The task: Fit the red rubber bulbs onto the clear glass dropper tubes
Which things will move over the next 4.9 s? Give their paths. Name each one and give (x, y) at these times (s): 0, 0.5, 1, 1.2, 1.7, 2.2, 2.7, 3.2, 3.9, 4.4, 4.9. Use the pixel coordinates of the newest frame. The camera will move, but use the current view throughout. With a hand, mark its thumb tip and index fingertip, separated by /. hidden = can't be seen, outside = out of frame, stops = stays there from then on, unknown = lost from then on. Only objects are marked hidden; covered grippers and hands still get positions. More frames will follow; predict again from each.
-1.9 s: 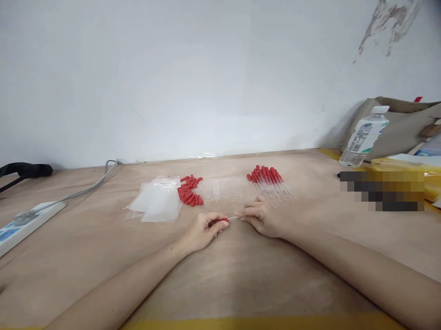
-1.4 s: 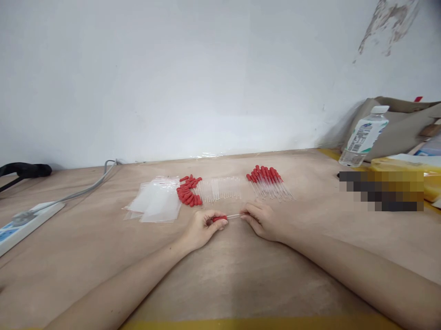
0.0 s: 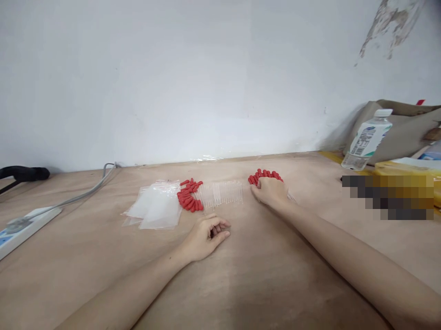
red rubber bulb: hidden hidden hidden (184, 177) (198, 198) (215, 220) (217, 221) (219, 227) (219, 229) (218, 230) (228, 214)
clear glass dropper tube: hidden hidden (248, 207) (244, 208) (245, 211) (236, 217) (233, 221) (235, 223) (235, 225) (235, 227) (244, 219)
left hand: (228, 233)/(231, 229) (220, 219)/(221, 221) (185, 183)/(187, 181) (185, 182)/(186, 181) (199, 201)/(203, 195) (219, 223)/(216, 216) (223, 224)/(224, 225) (227, 229)/(228, 230) (228, 232)/(228, 230) (227, 233)/(229, 231) (221, 231)/(222, 212)
right hand: (254, 185)/(258, 190) (244, 193)/(245, 192) (252, 205)/(255, 209) (253, 209)/(253, 212) (252, 213)/(249, 213) (244, 222)/(241, 222) (241, 224)/(236, 224) (243, 222)/(240, 224) (243, 225)/(240, 229) (239, 227)/(242, 234) (251, 219)/(248, 224)

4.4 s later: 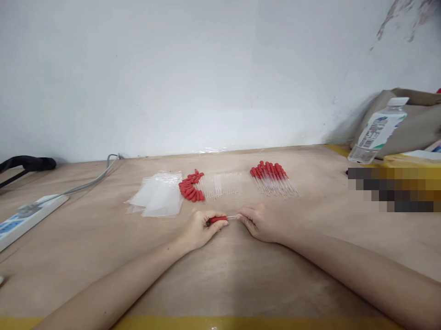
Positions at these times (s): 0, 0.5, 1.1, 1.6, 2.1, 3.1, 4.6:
red rubber bulb: (218, 219) (229, 204) (262, 170) hidden hidden hidden hidden
clear glass dropper tube: (235, 216) (245, 209) hidden hidden hidden hidden hidden
clear glass dropper tube: hidden hidden hidden hidden hidden (244, 205) (238, 215)
left hand: (227, 222)/(229, 220) (221, 219)/(223, 201) (223, 221)/(229, 213) stops
right hand: (239, 216)/(242, 223) (251, 209)/(248, 214) (260, 177)/(265, 185) (249, 180)/(251, 184) unknown

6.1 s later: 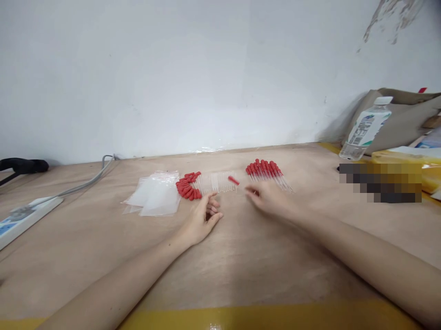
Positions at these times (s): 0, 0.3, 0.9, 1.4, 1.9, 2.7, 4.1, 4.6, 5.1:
red rubber bulb: (234, 181) (257, 161) hidden hidden hidden hidden hidden hidden hidden
red rubber bulb: hidden hidden hidden hidden (196, 192) (221, 210) stops
clear glass dropper tube: hidden hidden hidden hidden (249, 191) (245, 196) (238, 211) stops
left hand: (222, 214)/(222, 198) (225, 216)/(232, 213) (226, 217)/(233, 212) (216, 207)/(218, 205) (202, 194)/(194, 197) (224, 216)/(226, 207) (229, 215)/(229, 215) stops
right hand: (249, 193)/(247, 197) (260, 171)/(264, 178) (243, 179)/(247, 183) (237, 184)/(241, 181) (254, 196)/(256, 198) (254, 198)/(248, 198) (245, 212)/(240, 214) (242, 212)/(239, 211) (242, 210)/(241, 215)

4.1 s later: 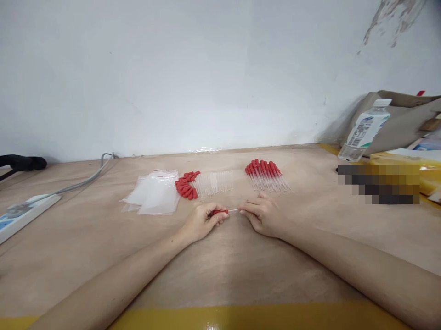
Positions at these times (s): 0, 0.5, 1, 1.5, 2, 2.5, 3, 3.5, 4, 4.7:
red rubber bulb: (220, 212) (220, 210) (220, 211) (219, 212) (235, 186) (243, 170) stops
clear glass dropper tube: (236, 210) (236, 209) (235, 209) (234, 211) (248, 194) hidden hidden hidden hidden (246, 183)
left hand: (227, 214)/(228, 214) (227, 213)/(227, 211) (229, 215)/(228, 213) (228, 216)/(230, 214) (224, 212)/(225, 202) (229, 218)/(235, 208) (229, 217)/(235, 208) (229, 218)/(235, 208) (192, 176)/(191, 179) (198, 163)/(197, 160)
right hand: (244, 211)/(239, 213) (241, 211)/(237, 210) (241, 209)/(239, 214) (237, 208)/(244, 219) (252, 197)/(251, 200) (248, 176)/(252, 182) (240, 177)/(244, 180) (236, 179)/(238, 178) (244, 196)/(241, 197) (244, 203)/(242, 206)

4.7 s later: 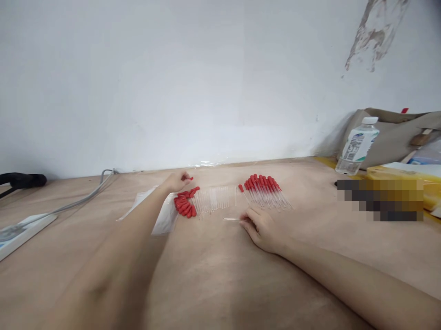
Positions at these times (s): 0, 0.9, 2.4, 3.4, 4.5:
red rubber bulb: (188, 178) (216, 223) (219, 230) hidden hidden
clear glass dropper tube: (235, 219) (231, 223) (235, 229) hidden hidden
left hand: (198, 179)/(197, 176) (222, 227)/(223, 227) (223, 233)/(226, 230) (218, 229)/(223, 216) (224, 238)/(231, 226)
right hand: (245, 222)/(243, 225) (240, 227)/(234, 226) (241, 231)/(240, 234) unknown

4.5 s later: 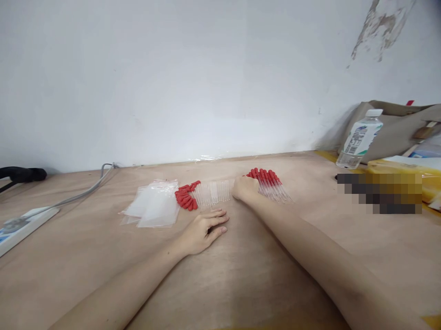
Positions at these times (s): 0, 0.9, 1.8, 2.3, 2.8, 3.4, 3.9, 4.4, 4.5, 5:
red rubber bulb: hidden (197, 182) (215, 212) (217, 214) (221, 223) (220, 217) stops
clear glass dropper tube: hidden (234, 211) (236, 211) (234, 215) stops
left hand: (225, 229)/(232, 218) (197, 182)/(200, 182) (221, 214)/(216, 210) (223, 215)/(224, 216) (226, 223)/(230, 225) (225, 219)/(226, 220) (225, 217)/(225, 219) (226, 220)/(228, 218) stops
right hand: (235, 187)/(238, 187) (244, 215)/(237, 214) (245, 214)/(241, 214) (241, 219)/(238, 219) (241, 221)/(238, 223) (248, 214)/(238, 215) (246, 215)/(238, 218) (240, 216)/(241, 221) stops

